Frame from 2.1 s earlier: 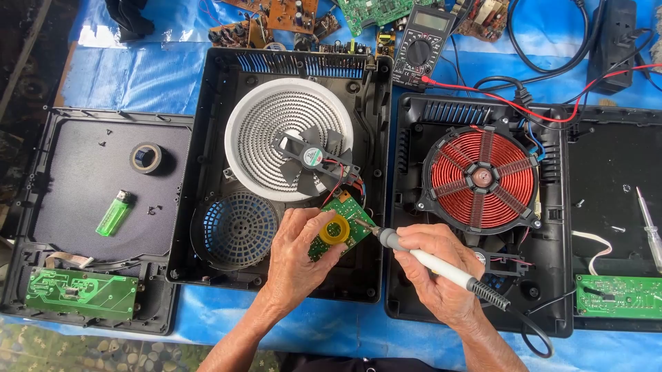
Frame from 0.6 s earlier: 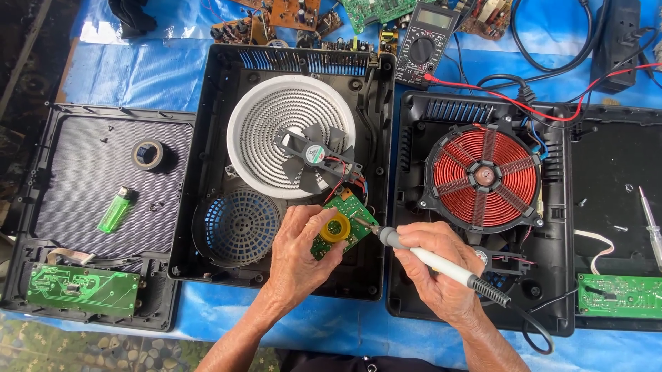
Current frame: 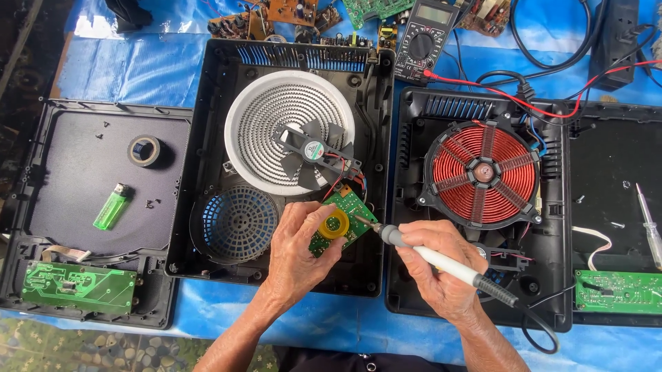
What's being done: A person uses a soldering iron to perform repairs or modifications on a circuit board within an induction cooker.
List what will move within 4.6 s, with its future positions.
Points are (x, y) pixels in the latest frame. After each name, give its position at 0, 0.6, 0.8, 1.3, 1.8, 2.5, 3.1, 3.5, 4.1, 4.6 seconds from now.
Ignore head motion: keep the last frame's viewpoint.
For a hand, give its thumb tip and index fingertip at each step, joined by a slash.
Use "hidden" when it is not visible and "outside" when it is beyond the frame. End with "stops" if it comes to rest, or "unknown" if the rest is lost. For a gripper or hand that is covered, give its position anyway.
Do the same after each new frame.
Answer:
yellow solder spool: (333, 223) (338, 227) (338, 226) (337, 227) (333, 226) (332, 226) (329, 227) (327, 241) stops
left hand: (340, 236)/(334, 206) (343, 240)/(339, 209) (344, 240)/(340, 209) (344, 240)/(339, 210) (338, 240)/(335, 209) (338, 239)/(334, 209) (335, 241)/(333, 209) (333, 254)/(331, 223) stops
right hand: (399, 245)/(406, 236) (410, 245)/(415, 238) (409, 246)/(416, 237) (406, 247)/(414, 238) (401, 247)/(409, 239) (399, 247)/(407, 239) (408, 247)/(415, 240) (409, 254)/(414, 247) (405, 254)/(409, 249) (404, 254)/(408, 249)

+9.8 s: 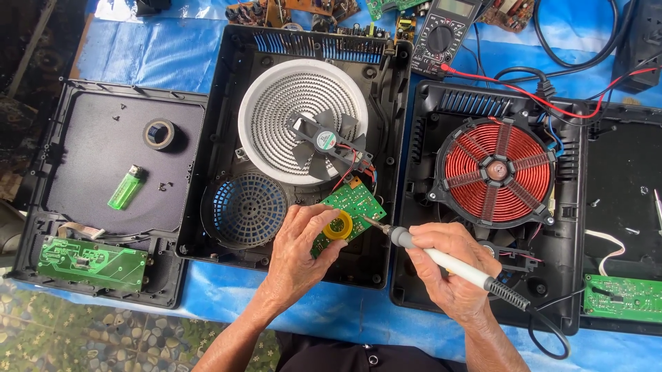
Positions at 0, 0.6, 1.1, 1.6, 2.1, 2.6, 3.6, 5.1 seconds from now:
white soldering iron: (446, 261) (439, 262) (437, 264) (434, 261) (430, 264) (425, 264) (431, 267) (427, 270)
yellow solder spool: (337, 224) (329, 225) (329, 226) (329, 224) (324, 226) (323, 228) (325, 232) (322, 234)
left hand: (343, 236)/(337, 212) (336, 237)/(331, 211) (335, 238)/(331, 212) (336, 236)/(329, 210) (331, 239)/(325, 213) (332, 242)/(324, 216) (333, 245)/(326, 221) (330, 247)/(321, 224)
right hand: (410, 244)/(417, 237) (405, 245)/(412, 240) (402, 249)/(409, 241) (399, 248)/(407, 239) (397, 251)/(403, 242) (392, 255)/(397, 242) (396, 251)/(401, 244) (395, 256)/(399, 248)

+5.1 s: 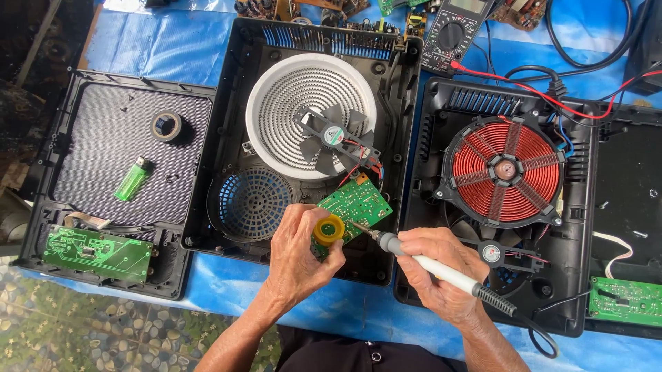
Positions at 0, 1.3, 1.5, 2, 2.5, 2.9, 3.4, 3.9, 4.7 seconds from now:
white soldering iron: (434, 268) (433, 270) (434, 272) (430, 270) (426, 268) (430, 270) (430, 273) (437, 274) (442, 279)
yellow solder spool: (328, 229) (327, 233) (327, 234) (325, 230) (322, 231) (324, 233) (324, 235) (327, 240) (330, 243)
left hand: (336, 242)/(328, 219) (335, 247)/(327, 224) (335, 249)/(327, 225) (334, 245)/(323, 221) (332, 246)/(321, 221) (333, 246)/(323, 223) (332, 248)/(323, 225) (336, 253)/(328, 229) (337, 257)/(332, 232)

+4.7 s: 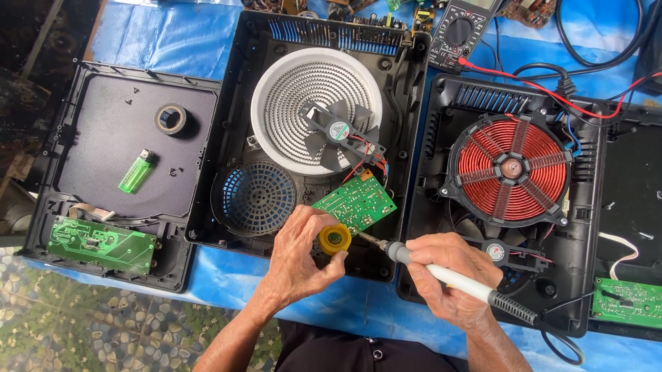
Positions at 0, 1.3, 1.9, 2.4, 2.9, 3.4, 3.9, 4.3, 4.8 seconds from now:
white soldering iron: (447, 276) (432, 270) (430, 266) (427, 263) (430, 262) (432, 261) (434, 260) stops
yellow solder spool: (334, 239) (325, 229) (326, 226) (326, 223) (329, 223) (329, 223) (332, 221) stops
left hand: (341, 253)/(336, 228) (334, 242)/(323, 221) (335, 239)/(324, 217) (336, 235)/(323, 214) (338, 235)/(325, 215) (339, 233)/(327, 214) (340, 233)/(328, 213) (339, 233)/(328, 212) (341, 229)/(330, 208)
right hand: (413, 258)/(415, 253) (399, 258)/(403, 249) (398, 256)/(401, 244) (396, 255)/(400, 242) (399, 252)/(403, 241) (401, 250)/(406, 239) (403, 248)/(408, 236) (406, 244)/(412, 236) (406, 242)/(414, 234)

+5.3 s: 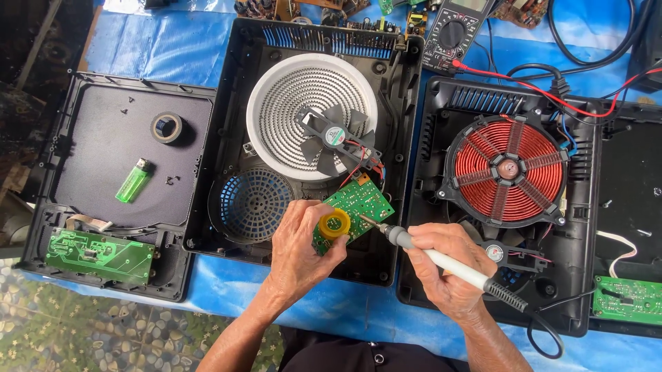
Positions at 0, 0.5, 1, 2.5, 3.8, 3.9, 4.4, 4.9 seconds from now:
white soldering iron: (444, 261) (445, 262) (443, 258) (458, 254) (461, 249) (460, 250) (468, 251) (473, 250)
yellow solder spool: (334, 223) (337, 225) (339, 221) (348, 211) (352, 206) (353, 206) (352, 205) (343, 204)
left hand: (342, 235)/(332, 213) (346, 236)/(335, 215) (347, 232)/(336, 211) (356, 222)/(349, 201) (359, 218)/(350, 197) (359, 218)/(351, 197) (359, 217)/(350, 197) (352, 215)/(341, 194)
right hand: (411, 243)/(418, 237) (413, 244)/(418, 240) (412, 242)/(419, 235) (425, 237)/(431, 231) (429, 233)/(435, 226) (427, 233)/(434, 227) (435, 232)/(441, 227) (442, 231)/(447, 226)

